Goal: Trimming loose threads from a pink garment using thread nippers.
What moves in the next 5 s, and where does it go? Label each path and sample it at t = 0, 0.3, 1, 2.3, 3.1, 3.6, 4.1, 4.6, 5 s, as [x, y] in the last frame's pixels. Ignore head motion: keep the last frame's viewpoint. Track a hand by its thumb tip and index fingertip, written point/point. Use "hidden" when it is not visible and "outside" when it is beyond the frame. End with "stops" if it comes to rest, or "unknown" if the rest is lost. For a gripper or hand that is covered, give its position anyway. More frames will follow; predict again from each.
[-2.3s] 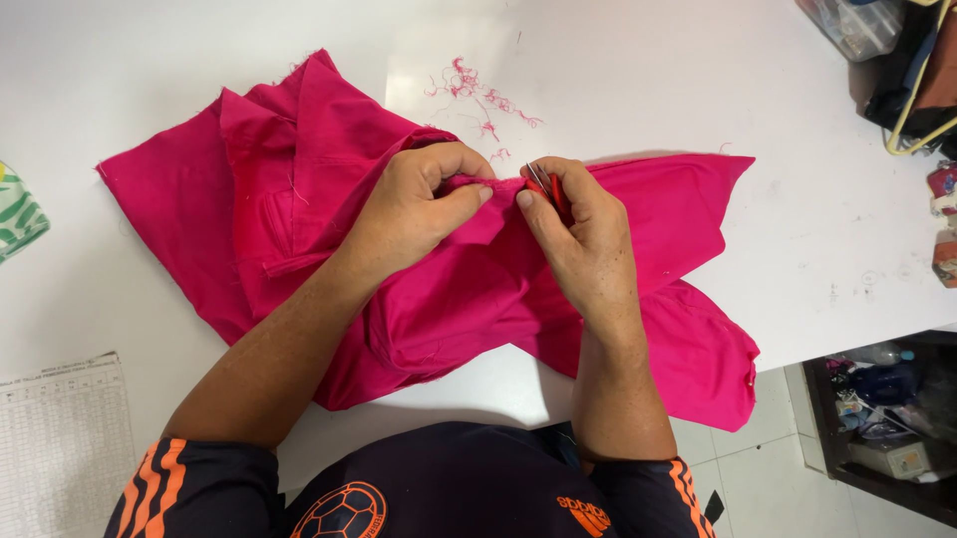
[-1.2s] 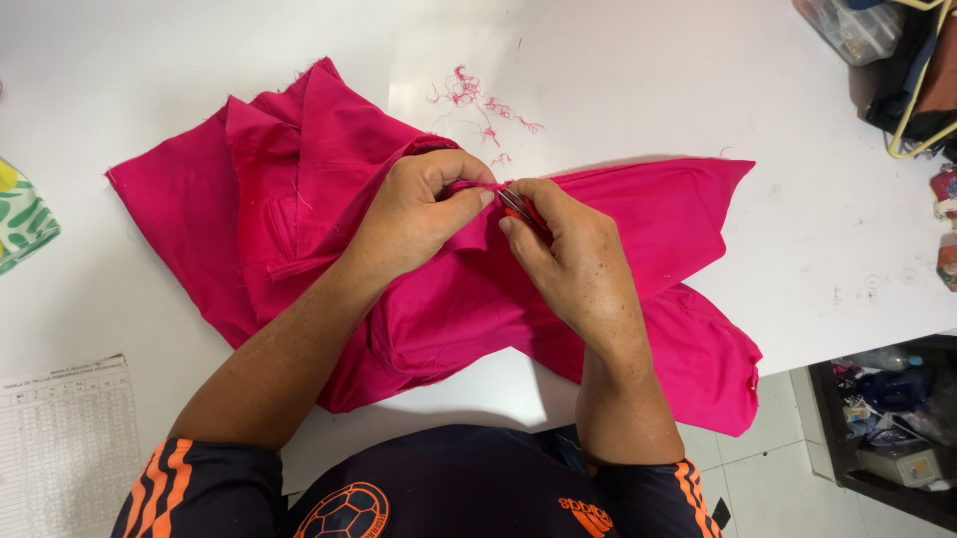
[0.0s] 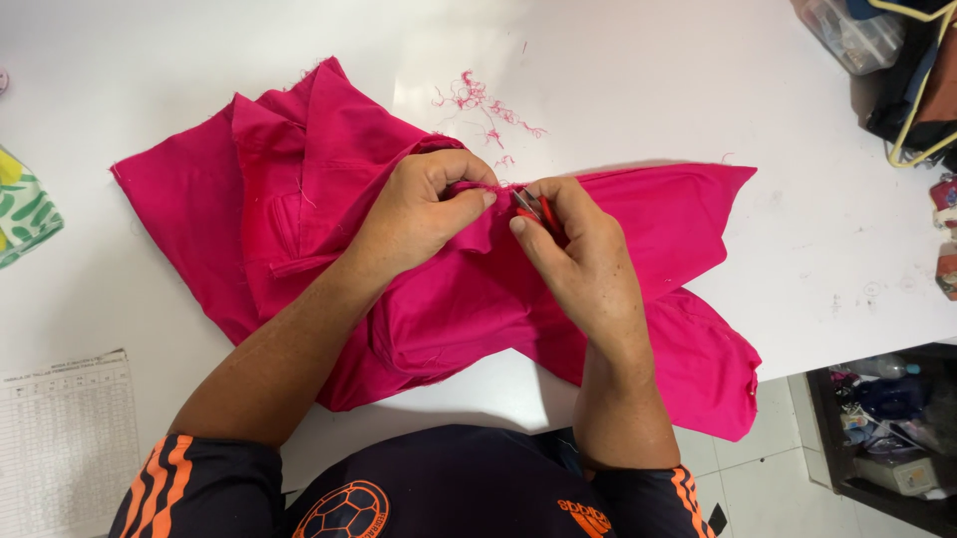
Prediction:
red thread nippers: [537, 212] [526, 214] [532, 202] [543, 184] [521, 216] stops
right hand: [517, 222]/[520, 204] [509, 225]/[510, 204] [508, 213]/[514, 196] [522, 193]/[524, 180] [504, 229]/[503, 207] [504, 228]/[505, 206] [504, 229]/[502, 208] [498, 227]/[501, 210] [495, 228]/[499, 216]

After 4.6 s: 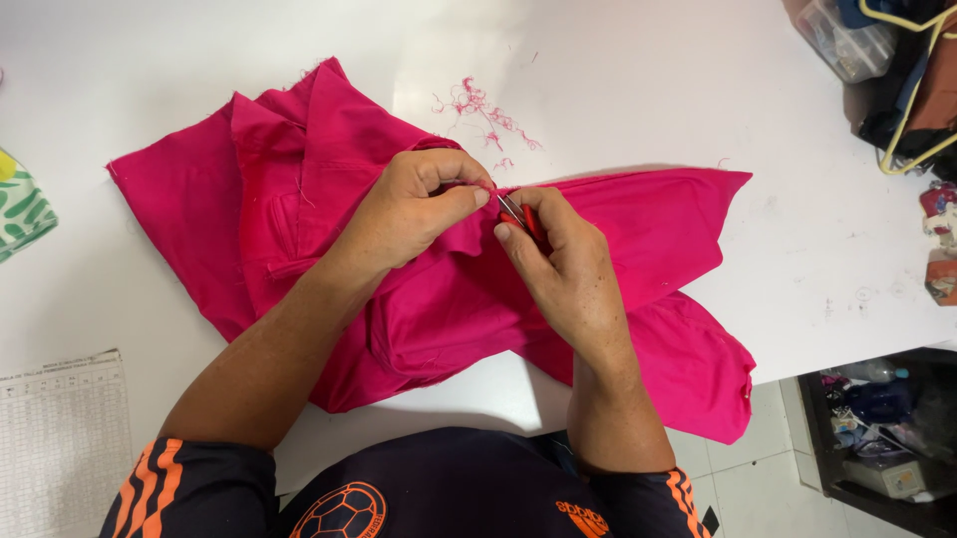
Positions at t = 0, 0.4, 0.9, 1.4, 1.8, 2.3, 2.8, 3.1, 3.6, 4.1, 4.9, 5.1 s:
red thread nippers: [519, 218] [517, 219] [518, 212] [516, 217] [526, 218] [521, 222] [517, 230] [518, 229] [518, 228] [517, 230] [568, 196] [535, 228]
left hand: [483, 192]/[499, 192] [481, 192]/[495, 188] [485, 198]/[501, 194] [483, 197]/[501, 196] [479, 198]/[497, 197] [482, 196]/[496, 201] [480, 201]/[496, 206] [481, 201]/[497, 206] [482, 200]/[498, 208] [482, 201]/[496, 208] [495, 219]/[507, 227] [480, 205]/[494, 213]
right hand: [499, 230]/[502, 213] [496, 231]/[500, 219] [508, 223]/[500, 219] [523, 220]/[499, 216] [515, 232]/[504, 211] [514, 239]/[499, 217] [513, 246]/[499, 221] [517, 246]/[501, 221] [518, 247]/[503, 220] [516, 246]/[502, 221] [552, 206]/[552, 180] [528, 243]/[518, 211]

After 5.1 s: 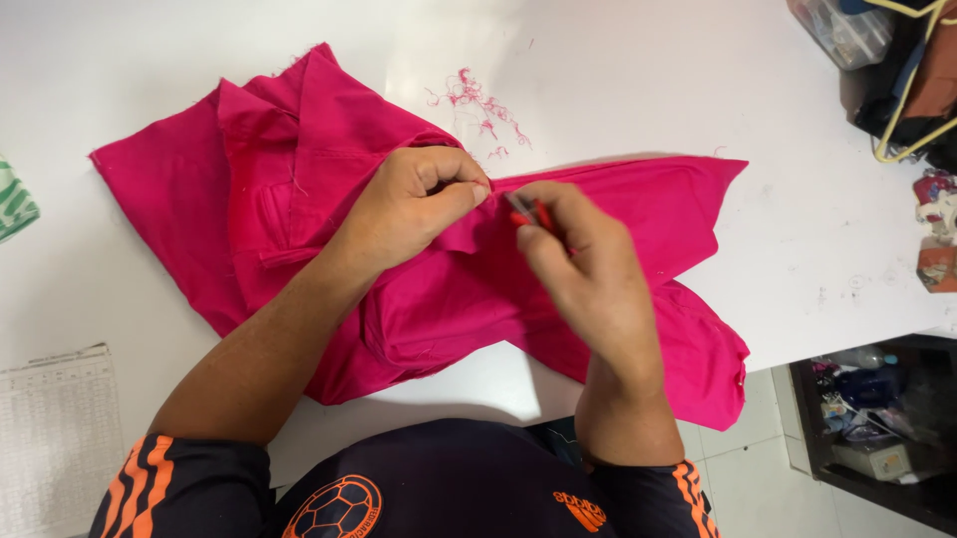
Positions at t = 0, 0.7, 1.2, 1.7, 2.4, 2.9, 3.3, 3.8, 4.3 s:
red thread nippers: [531, 217] [515, 222] [514, 221] [515, 222] [514, 220] [513, 219] [512, 219] [510, 213] [558, 198]
right hand: [524, 232]/[514, 199] [512, 239]/[498, 213] [507, 238]/[498, 211] [509, 234]/[499, 209] [509, 233]/[496, 208] [508, 233]/[495, 206] [508, 235]/[498, 209] [506, 230]/[500, 198] [524, 209]/[535, 186]

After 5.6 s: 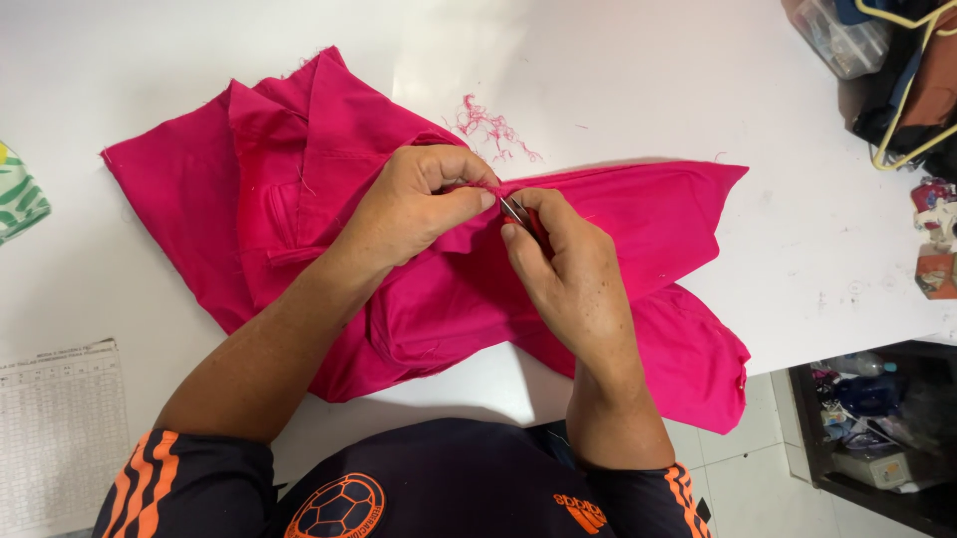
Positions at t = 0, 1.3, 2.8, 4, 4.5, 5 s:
red thread nippers: [522, 218] [520, 217] [586, 196] [511, 215] stops
right hand: [509, 231]/[507, 210] [508, 229]/[504, 208] [571, 200]/[577, 146] [495, 229]/[495, 199] stops

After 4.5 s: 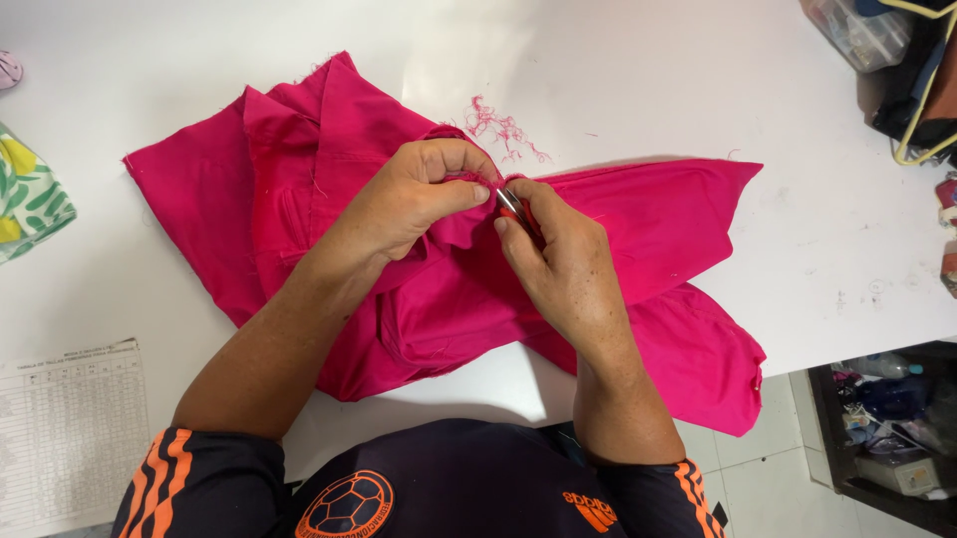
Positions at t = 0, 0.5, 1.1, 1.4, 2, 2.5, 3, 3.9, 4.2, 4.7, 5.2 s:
red thread nippers: [517, 211] [517, 211] [518, 212] [517, 213] [518, 213] [518, 213] [520, 220] [539, 202] [518, 209] stops
left hand: [488, 197]/[502, 178] [488, 196]/[502, 178] [490, 197]/[503, 179] [492, 199]/[503, 180] [493, 200]/[506, 182] [493, 199]/[506, 183] [489, 209]/[502, 198] [480, 200]/[496, 189] [484, 189]/[499, 179] stops
right hand: [501, 224]/[502, 193] [501, 222]/[501, 192] [501, 225]/[501, 196] [502, 227]/[500, 198] [502, 226]/[500, 197] [502, 223]/[502, 197] [527, 206]/[504, 205] [522, 210]/[519, 193] [506, 216]/[497, 203] stops

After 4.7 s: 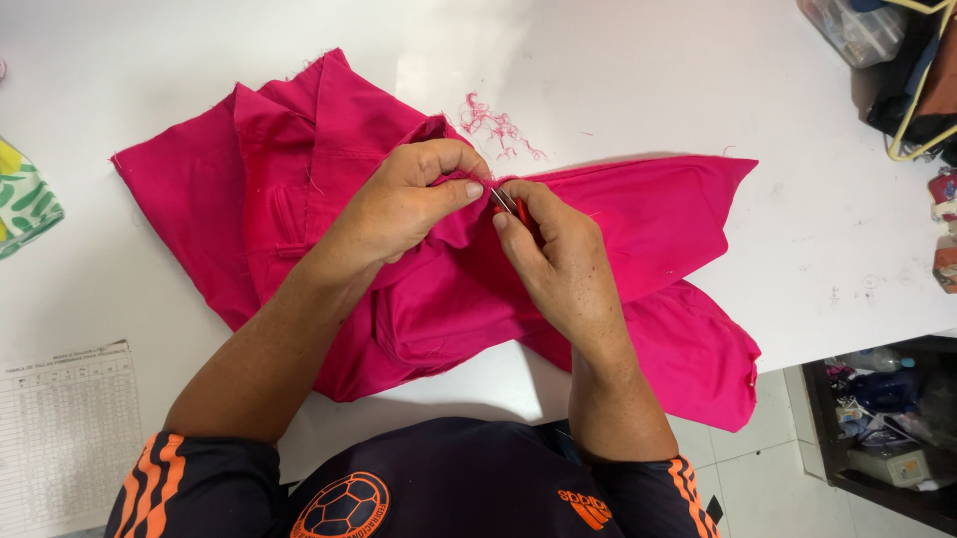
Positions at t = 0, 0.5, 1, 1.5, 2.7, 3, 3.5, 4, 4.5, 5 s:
left hand: [478, 190]/[491, 177] [481, 191]/[494, 179] [489, 200]/[500, 187] [488, 204]/[502, 197] [475, 189]/[490, 177] stops

